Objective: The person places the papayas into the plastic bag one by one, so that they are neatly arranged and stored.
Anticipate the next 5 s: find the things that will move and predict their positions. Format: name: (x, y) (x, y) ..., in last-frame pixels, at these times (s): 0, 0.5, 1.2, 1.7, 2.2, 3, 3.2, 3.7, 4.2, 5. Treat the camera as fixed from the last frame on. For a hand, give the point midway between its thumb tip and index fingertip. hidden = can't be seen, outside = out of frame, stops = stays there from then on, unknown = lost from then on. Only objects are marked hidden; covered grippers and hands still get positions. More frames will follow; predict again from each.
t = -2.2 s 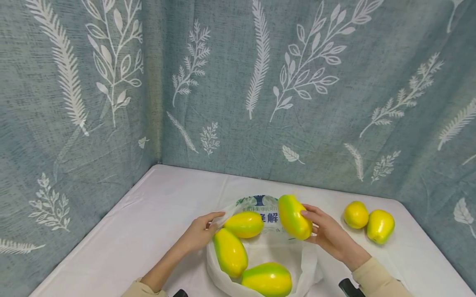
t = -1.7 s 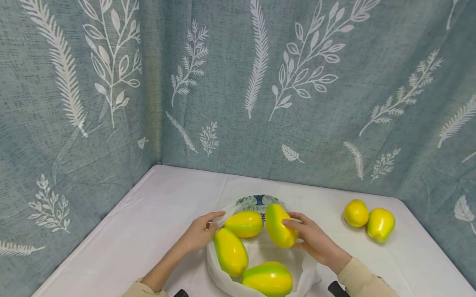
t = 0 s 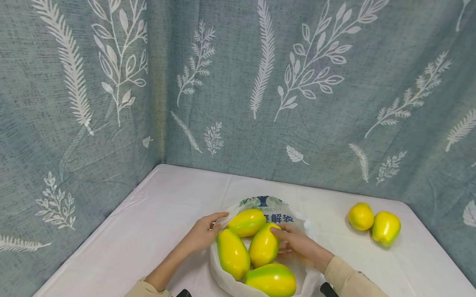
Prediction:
right hand: (262, 225) (261, 225) (258, 225) (259, 223) (275, 210) (340, 187) (353, 188) (387, 200) (405, 219) (382, 218)

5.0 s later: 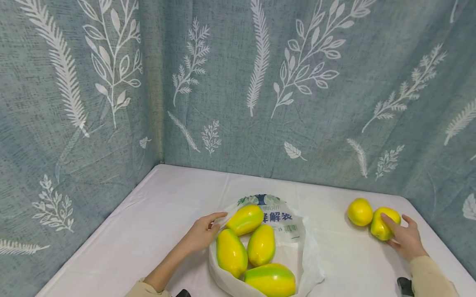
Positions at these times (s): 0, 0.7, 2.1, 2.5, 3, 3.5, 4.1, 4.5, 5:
yellow-green papaya: (385, 224) (390, 215) (295, 197) (280, 209) (276, 216) (278, 218) (279, 220) stops
right hand: (381, 212) (386, 206) (293, 186) (276, 197) (269, 203) (269, 205) stops

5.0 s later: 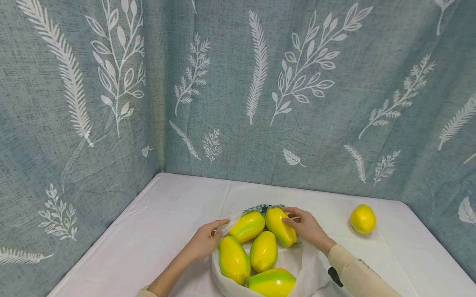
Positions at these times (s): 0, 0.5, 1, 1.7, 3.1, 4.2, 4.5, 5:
yellow papaya: (363, 219) (363, 219) (363, 219) (363, 219) (363, 219) (362, 215) (362, 214) (353, 211)
right hand: (272, 213) (272, 213) (274, 212) (287, 197) (371, 202) (356, 210) (355, 209) (350, 207)

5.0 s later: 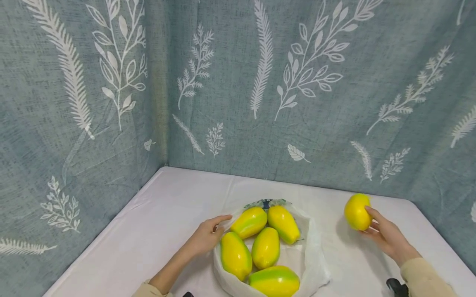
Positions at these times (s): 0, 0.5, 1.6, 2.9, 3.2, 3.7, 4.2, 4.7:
yellow papaya: (358, 212) (335, 221) (291, 236) (295, 250) (295, 251) (296, 253) stops
right hand: (355, 206) (331, 214) (292, 225) (289, 233) (287, 230) (282, 221) (287, 229) (288, 228)

